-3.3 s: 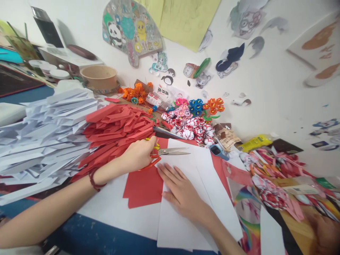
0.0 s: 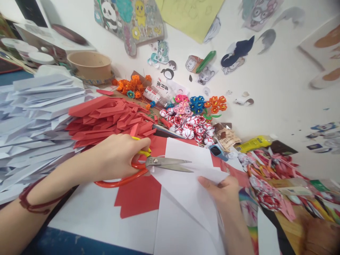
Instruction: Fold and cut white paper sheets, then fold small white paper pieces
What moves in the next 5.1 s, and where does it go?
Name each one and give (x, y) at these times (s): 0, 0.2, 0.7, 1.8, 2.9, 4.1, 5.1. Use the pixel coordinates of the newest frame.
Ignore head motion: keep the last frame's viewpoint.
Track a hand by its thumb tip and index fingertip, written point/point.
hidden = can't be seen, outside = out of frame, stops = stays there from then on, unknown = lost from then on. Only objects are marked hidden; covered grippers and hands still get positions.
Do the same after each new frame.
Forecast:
scissors with orange and yellow handles: (151, 161) (152, 162) (156, 162) (157, 156) (160, 162) stops
folded triangular white paper sheet: (192, 188) (191, 187) (187, 188) (187, 181) (188, 191) stops
left hand: (145, 164)/(141, 156) (148, 170)/(142, 160) (154, 174)/(145, 161) (153, 164)/(146, 156) (157, 175)/(152, 162) (157, 173)/(152, 163) (154, 171)/(151, 163)
right hand: (200, 176)/(200, 175) (193, 176)/(192, 175) (190, 177)/(190, 178) (195, 175)/(196, 178) (193, 179)/(192, 178) stops

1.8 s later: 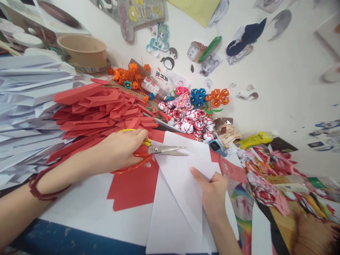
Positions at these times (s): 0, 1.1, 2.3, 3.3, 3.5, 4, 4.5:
scissors with orange and yellow handles: (152, 149) (156, 156) stops
folded triangular white paper sheet: (183, 176) (184, 186) stops
left hand: (148, 158)/(141, 149) (152, 168)/(147, 155) (153, 167)/(147, 156) (150, 164)/(146, 156) (149, 164)/(145, 156) (150, 164)/(143, 158) (147, 163)/(139, 157)

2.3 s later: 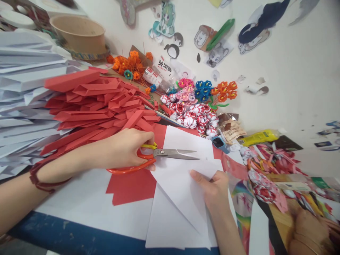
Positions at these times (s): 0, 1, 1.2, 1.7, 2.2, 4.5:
folded triangular white paper sheet: (185, 183) (185, 182) (184, 183) (184, 183) (184, 183) (185, 175)
left hand: (154, 162)/(148, 151) (150, 159)/(147, 151) (150, 158)/(146, 151) (151, 159)/(143, 152) (148, 158)/(139, 152) unknown

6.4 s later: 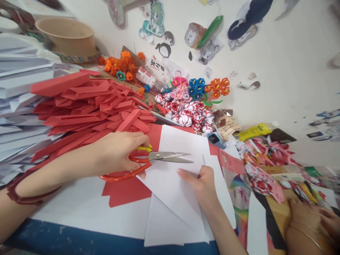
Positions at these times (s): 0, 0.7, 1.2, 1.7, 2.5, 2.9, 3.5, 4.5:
left hand: (140, 164)/(144, 152) (144, 170)/(146, 156) unknown

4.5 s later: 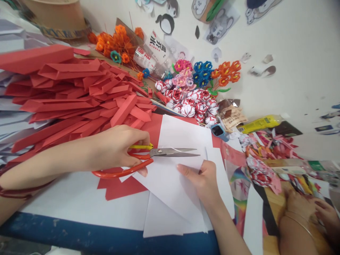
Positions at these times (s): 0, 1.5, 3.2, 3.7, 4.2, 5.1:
right hand: (179, 165)/(178, 161) (178, 166)/(177, 163) (179, 166)/(176, 160) (179, 166)/(176, 162) (181, 166)/(179, 162) (182, 163)/(182, 168)

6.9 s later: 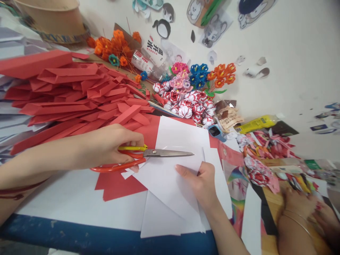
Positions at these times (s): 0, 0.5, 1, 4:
scissors with orange and yellow handles: (148, 152) (146, 142) (148, 136) hidden
folded triangular white paper sheet: (171, 178) (172, 175) (174, 171) (181, 149)
left hand: (132, 156)/(134, 156) (130, 152)/(134, 144) (133, 144)/(140, 129) unknown
right hand: (177, 166)/(178, 169) (179, 164)/(178, 161) (182, 160)/(181, 158) (194, 136)/(191, 132)

